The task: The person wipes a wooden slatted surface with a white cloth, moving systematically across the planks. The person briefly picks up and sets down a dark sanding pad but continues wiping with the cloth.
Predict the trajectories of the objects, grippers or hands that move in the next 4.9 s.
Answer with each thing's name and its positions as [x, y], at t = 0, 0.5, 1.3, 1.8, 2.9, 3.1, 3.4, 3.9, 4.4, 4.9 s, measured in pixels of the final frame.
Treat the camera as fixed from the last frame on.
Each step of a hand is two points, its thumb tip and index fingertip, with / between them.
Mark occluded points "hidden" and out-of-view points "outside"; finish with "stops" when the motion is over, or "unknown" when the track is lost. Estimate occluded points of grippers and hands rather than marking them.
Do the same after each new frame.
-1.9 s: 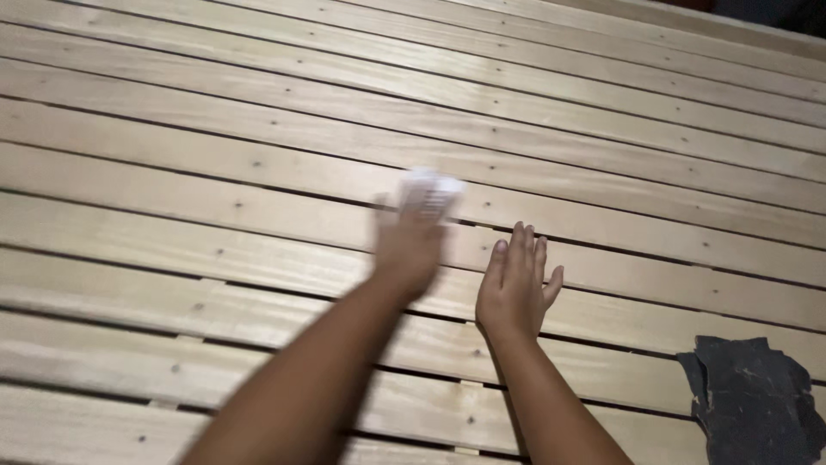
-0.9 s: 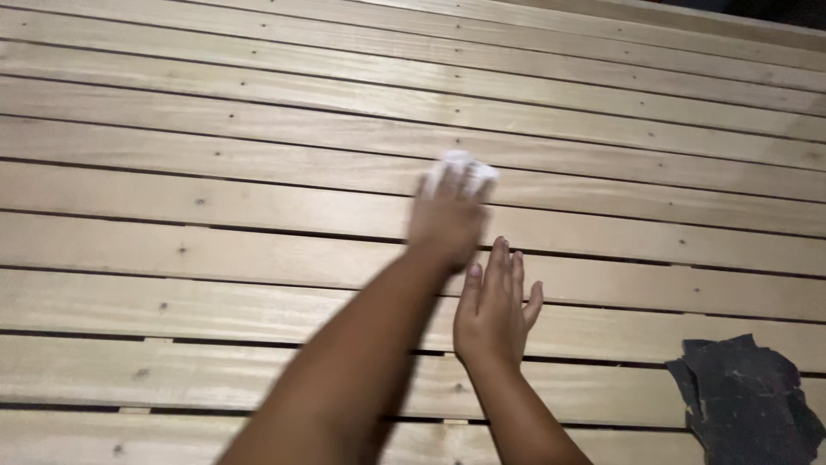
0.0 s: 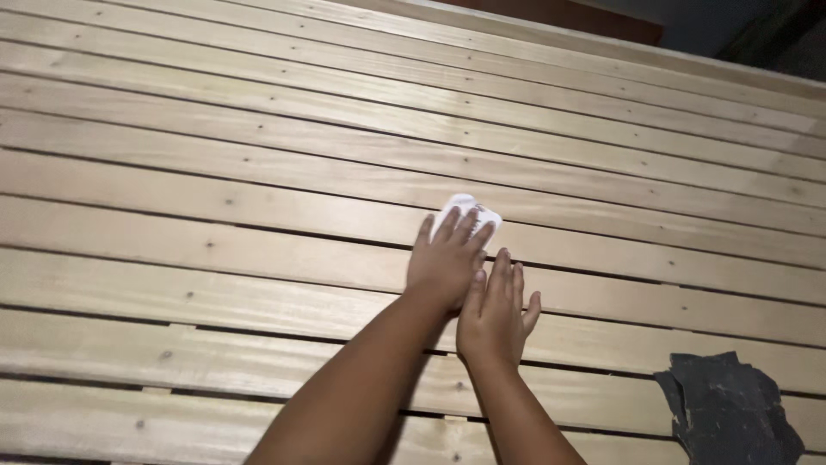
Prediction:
white cloth: [466, 223] [158, 201] [128, 217] [443, 305] [332, 326] [340, 323] [318, 263] [77, 181] [362, 217] [33, 169]
left hand: [473, 249]/[479, 213] [203, 214]/[192, 176] [164, 232]/[155, 195] [466, 346]/[467, 306] [101, 343]/[117, 325] outside outside outside outside outside
right hand: [477, 276]/[502, 253] [478, 273]/[504, 250] [479, 270]/[509, 250] [490, 257]/[513, 236] [279, 353]/[356, 308] [279, 313]/[368, 295] [282, 262]/[325, 228] [48, 192]/[67, 144] [332, 216]/[358, 184] [8, 184]/[27, 142]

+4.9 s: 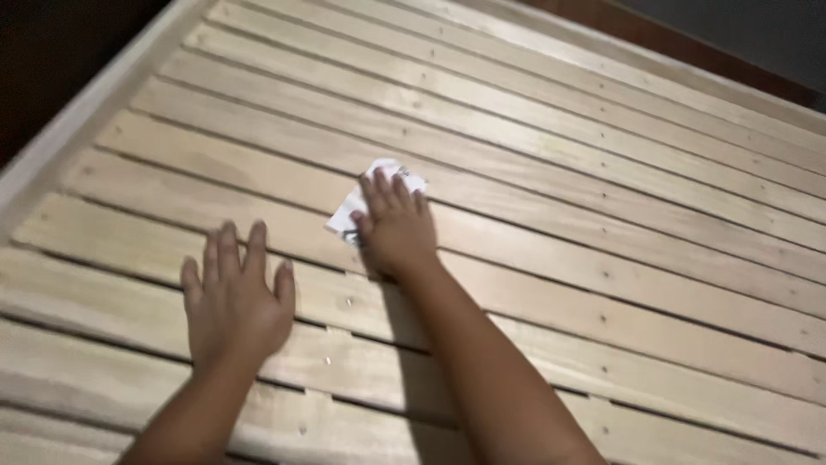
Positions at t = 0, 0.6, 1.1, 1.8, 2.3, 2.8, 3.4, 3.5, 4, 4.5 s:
white cloth: [378, 200] [410, 280] [384, 288] [383, 201] [386, 204] [495, 260] [411, 217] [498, 235] [386, 203] [623, 281]
right hand: [362, 214]/[372, 173] [397, 295]/[409, 249] [365, 304]/[382, 253] [357, 220]/[383, 179] [361, 226]/[387, 184] [471, 275]/[500, 239] [360, 229]/[421, 186] [451, 238]/[511, 207] [351, 221]/[388, 171] [570, 272]/[614, 247]

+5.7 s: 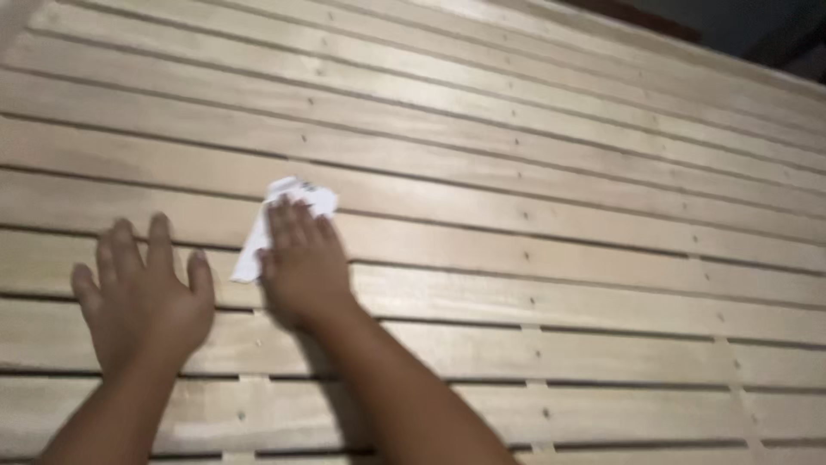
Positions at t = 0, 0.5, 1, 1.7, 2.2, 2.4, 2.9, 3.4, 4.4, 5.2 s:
white cloth: [287, 223] [504, 262] [497, 269] [561, 264] [291, 235] [393, 249] [403, 281] [567, 328] [563, 344] [582, 375]
left hand: [199, 257]/[155, 216] [199, 251]/[151, 208] [200, 258]/[154, 217] [196, 252]/[150, 214] [197, 257]/[151, 217] [198, 257]/[153, 217] [205, 250]/[160, 211] [176, 302]/[150, 254] [143, 337]/[116, 294] [143, 332]/[116, 290]
right hand: [270, 246]/[283, 195] [495, 282]/[511, 246] [452, 262]/[478, 226] [529, 257]/[542, 227] [273, 263]/[268, 217] [374, 274]/[372, 237] [377, 303]/[382, 261] [531, 332]/[543, 297] [536, 335]/[548, 319] [540, 375]/[557, 338]

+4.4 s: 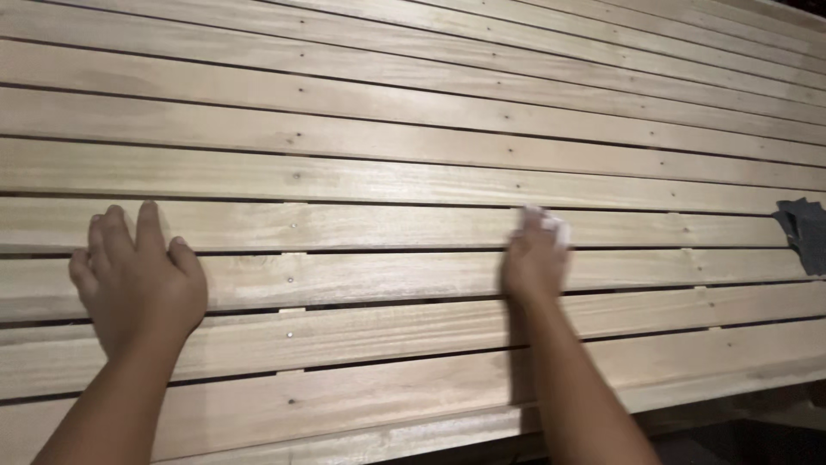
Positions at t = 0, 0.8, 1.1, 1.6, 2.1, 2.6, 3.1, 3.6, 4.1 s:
white cloth: [542, 232] [559, 255] [289, 281] [531, 268] [332, 311] [314, 358] [397, 344] [552, 312] [200, 358]
left hand: [176, 244]/[144, 209] [177, 238]/[145, 204] [177, 235]/[144, 198] [176, 234]/[146, 197] [219, 252]/[205, 212] [347, 382]/[340, 290] [425, 400]/[431, 305] [576, 357]/[575, 284] [240, 411]/[251, 303]
right hand: [518, 226]/[528, 215] [524, 259]/[537, 229] [278, 326]/[265, 278] [502, 284]/[503, 249] [317, 338]/[322, 289] [597, 303]/[593, 276] [583, 321]/[592, 291] [610, 340]/[625, 308] [572, 322]/[596, 306]

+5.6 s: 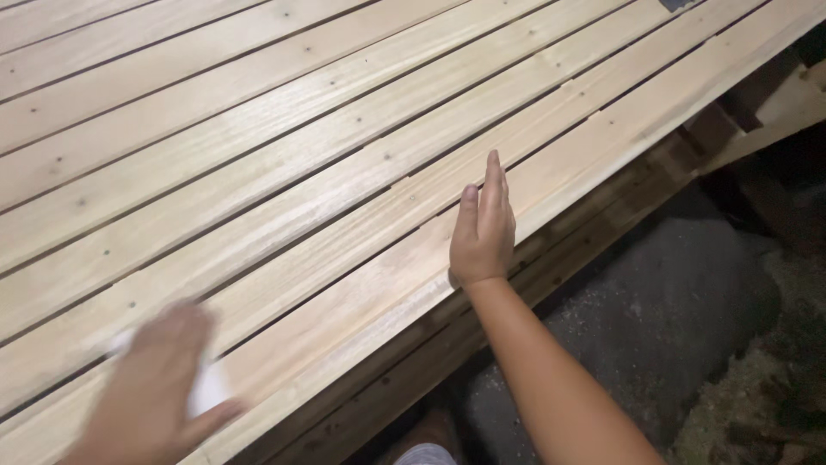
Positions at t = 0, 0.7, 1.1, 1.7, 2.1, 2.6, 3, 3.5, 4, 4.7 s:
white cloth: [177, 368] [105, 384] [383, 236] [104, 352] [296, 220] [128, 313] outside [180, 230] [13, 240] outside
left hand: [245, 393]/[209, 308] [181, 385]/[131, 304] [425, 270]/[397, 198] [189, 333]/[131, 272] [339, 223]/[296, 174] [143, 292]/[103, 259] outside [191, 229]/[161, 191] [47, 224]/outside outside
right hand: [470, 185]/[495, 152] [464, 187]/[489, 154] [470, 186]/[491, 155] [463, 176]/[489, 149] [461, 172]/[483, 149] [255, 184]/[260, 148] [220, 211]/[222, 163] [214, 153]/[210, 122] [166, 154]/[164, 113] [149, 149]/[146, 104]

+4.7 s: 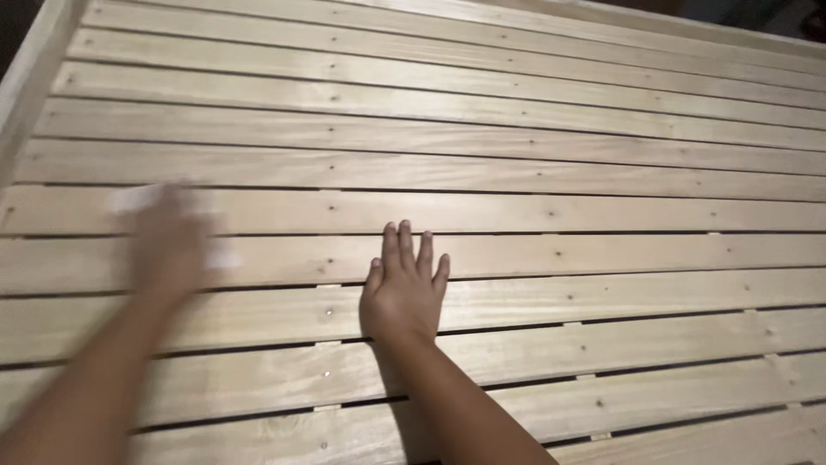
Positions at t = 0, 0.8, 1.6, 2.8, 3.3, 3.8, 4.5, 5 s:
white cloth: [172, 223] [253, 205] [324, 218] [228, 269] outside [110, 356] outside [193, 438]
left hand: [209, 210]/[194, 180] [276, 230]/[258, 189] [330, 240]/[323, 207] [245, 299]/[229, 258] [68, 343]/[25, 297] [156, 393]/[143, 341] [14, 455]/outside outside/[207, 431]
right hand: [376, 263]/[393, 223] [388, 259]/[401, 222] [389, 257]/[402, 219] [387, 252]/[399, 214] [386, 248]/[398, 211] [384, 243]/[396, 205] [380, 238]/[392, 201] [375, 236]/[388, 199]

